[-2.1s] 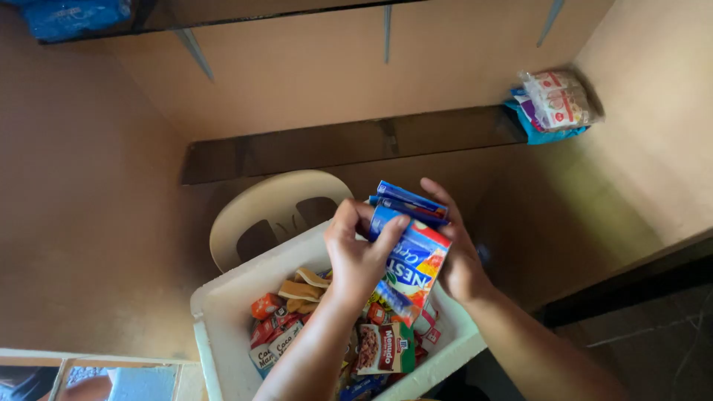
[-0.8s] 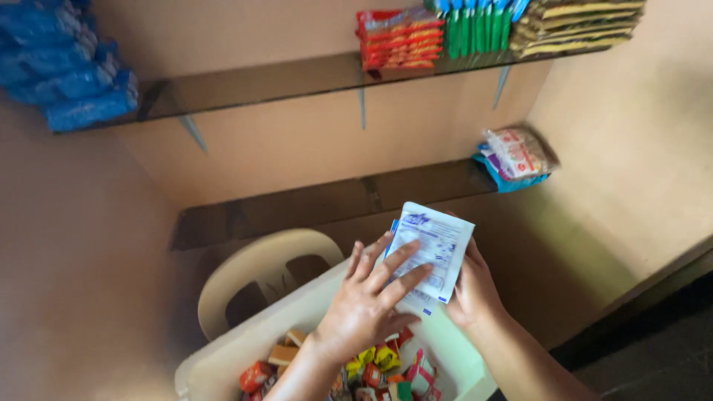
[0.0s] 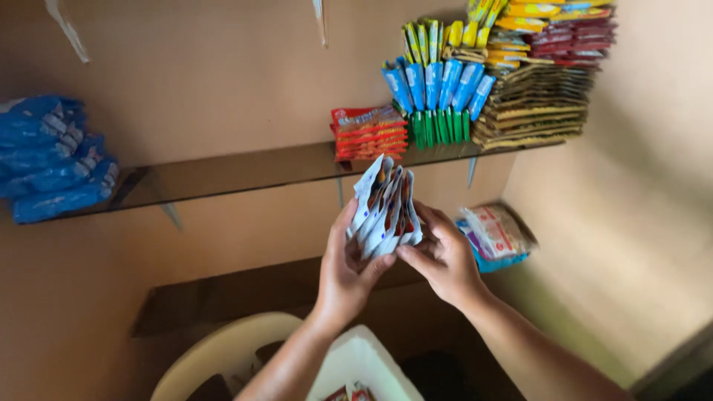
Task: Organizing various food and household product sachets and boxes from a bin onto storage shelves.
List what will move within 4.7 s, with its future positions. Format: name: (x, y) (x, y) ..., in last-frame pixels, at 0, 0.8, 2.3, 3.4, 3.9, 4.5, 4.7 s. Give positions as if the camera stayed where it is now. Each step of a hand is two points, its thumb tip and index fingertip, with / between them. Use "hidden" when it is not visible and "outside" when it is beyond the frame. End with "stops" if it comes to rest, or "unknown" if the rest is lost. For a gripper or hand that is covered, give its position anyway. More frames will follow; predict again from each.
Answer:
blue Nestea sachet bundle: (383, 208) (380, 104) (381, 125) hidden hidden hidden hidden
left hand: (392, 256)/(355, 203) (388, 120)/(352, 102) (371, 141)/(350, 115) outside outside outside outside
right hand: (401, 247)/(409, 201) (392, 114)/(395, 83) (399, 160)/(403, 128) outside outside outside outside

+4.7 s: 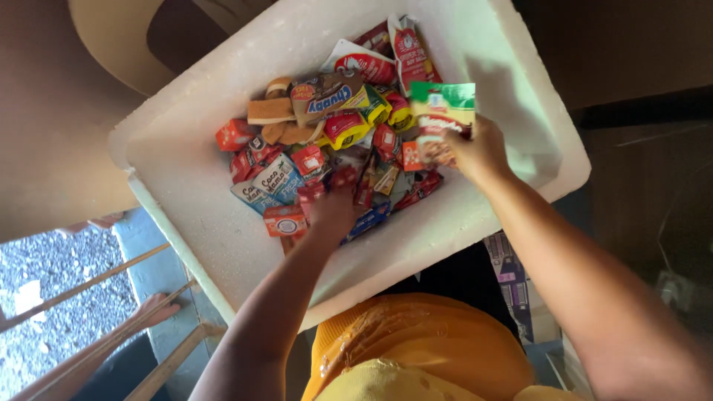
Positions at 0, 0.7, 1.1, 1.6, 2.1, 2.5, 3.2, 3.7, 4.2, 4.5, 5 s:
green Menudo mix packet: (442, 120) (453, 105) (467, 82) (467, 82) (425, 100) (429, 87) (634, 130) hidden hidden hidden hidden
yellow Cheez Whiz sachets: hidden (405, 161) (418, 144) (429, 131) (488, 91) (474, 111) (466, 191) outside outside hidden outside
left hand: (362, 200)/(351, 194) (383, 155)/(390, 144) (393, 142)/(395, 105) (398, 132)/(394, 126) (438, 135)/(426, 114) (427, 131)/(395, 92) (412, 94)/(456, 44) unknown
right hand: (440, 136)/(448, 121) (445, 134)/(426, 118) (456, 132)/(426, 116) (486, 117)/(455, 108) (501, 93)/(502, 74) (487, 112)/(483, 101) (538, 238)/(499, 240) unknown

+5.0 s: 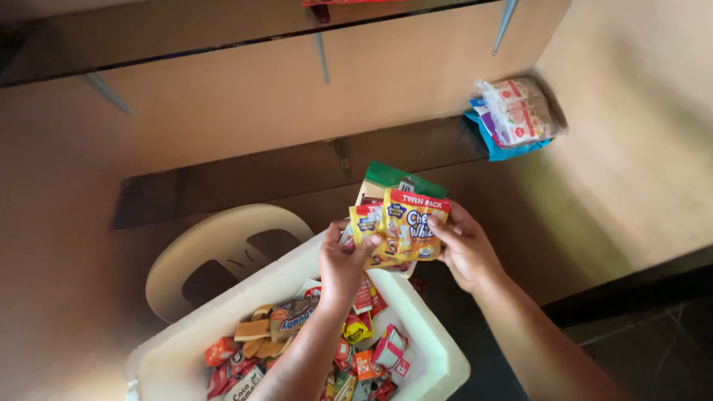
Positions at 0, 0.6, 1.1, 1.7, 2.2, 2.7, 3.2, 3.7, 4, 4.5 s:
green Menudo mix packet: (392, 182) (382, 188) (397, 173) (438, 120) (452, 116) (463, 97) (450, 107) hidden hidden hidden
yellow Cheez Whiz sachets: (405, 227) (395, 237) (408, 218) (441, 156) (453, 143) (468, 121) (462, 125) (458, 128) (456, 124) (462, 110)
left hand: (380, 236)/(364, 224) (361, 217)/(351, 217) (380, 217)/(376, 213) (434, 163)/(421, 160) (447, 149)/(426, 146) (461, 134)/(437, 129) (454, 139)/(439, 138) (439, 145)/(435, 147) (445, 138)/(436, 133) (424, 162)/(424, 159)
right hand: (432, 219)/(423, 202) (413, 237)/(401, 229) (422, 216)/(412, 207) (457, 166)/(455, 158) (465, 160)/(477, 147) (461, 160)/(466, 135) (460, 161)/(460, 138) (463, 164)/(454, 140) (461, 159)/(458, 139) (448, 184)/(442, 163)

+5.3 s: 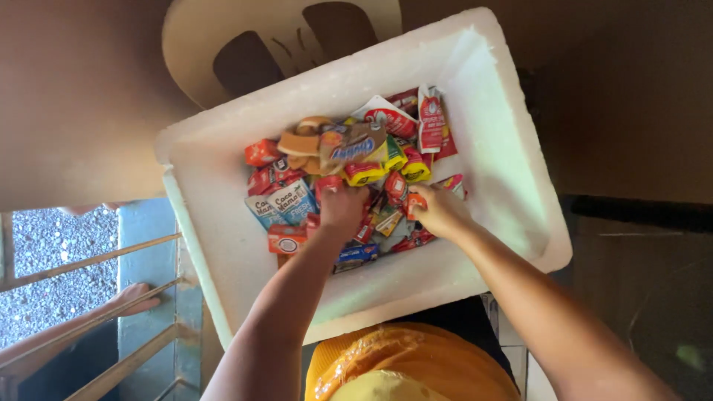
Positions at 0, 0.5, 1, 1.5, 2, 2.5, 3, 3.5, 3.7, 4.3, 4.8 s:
brown Chubby snack pack: (352, 146) (357, 140) (413, 192) (442, 180) (411, 190) (409, 193) hidden hidden hidden hidden hidden
strip of white packets with red logos: hidden hidden hidden hidden hidden (355, 214) (377, 168) (535, 79) outside outside outside
left hand: (356, 206)/(361, 199) (346, 150)/(349, 143) (405, 178)/(409, 173) (353, 244)/(356, 231) (359, 202)/(340, 191) (350, 228)/(351, 209) (358, 119)/(364, 122) (513, 64)/(509, 63) outside outside outside
right hand: (409, 209)/(410, 189) (405, 215)/(406, 204) (434, 179)/(413, 177) (440, 179)/(455, 170) (410, 199)/(420, 181) (412, 199)/(422, 182) (397, 162)/(379, 149) (539, 98)/(531, 73) (681, 56)/(683, 26) outside outside

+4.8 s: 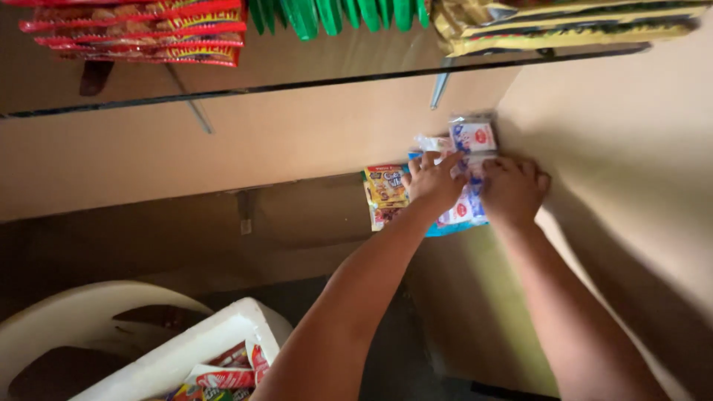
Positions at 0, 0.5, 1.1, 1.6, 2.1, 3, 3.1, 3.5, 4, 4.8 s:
strip of white packets with red logos: (474, 167) (557, 210) stops
left hand: (463, 180)/(459, 152) (414, 225)/(416, 211) outside outside outside outside outside outside outside outside
right hand: (488, 172)/(492, 169) (441, 211)/(450, 182) outside outside outside outside/(264, 386) outside outside outside outside

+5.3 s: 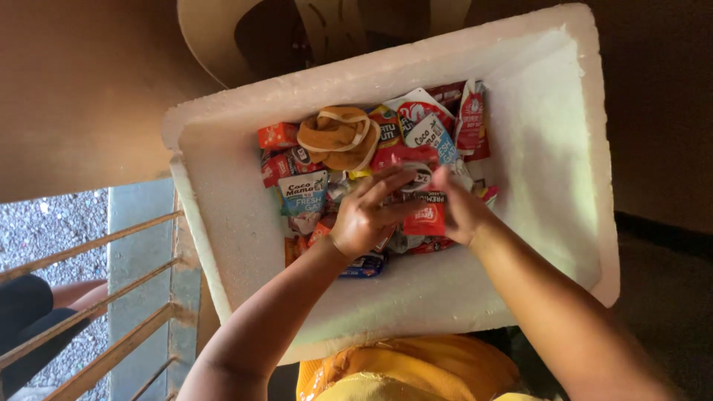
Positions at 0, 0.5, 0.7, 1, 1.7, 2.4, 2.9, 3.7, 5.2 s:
red coffee sachet bunch: (419, 195) (415, 187) (416, 191) (426, 180) (532, 140) outside hidden hidden hidden
red coffee sachet: (292, 162) (301, 158) (310, 163) (365, 166) (509, 179) hidden hidden hidden hidden
left hand: (399, 211)/(421, 201) (321, 164)/(285, 150) (327, 180)/(299, 146) (357, 178)/(345, 151) (472, 156)/(478, 138) outside unknown
right hand: (446, 168)/(406, 164) (404, 183)/(406, 163) (406, 185)/(409, 167) (418, 173)/(423, 155) (572, 144)/(546, 108) outside unknown

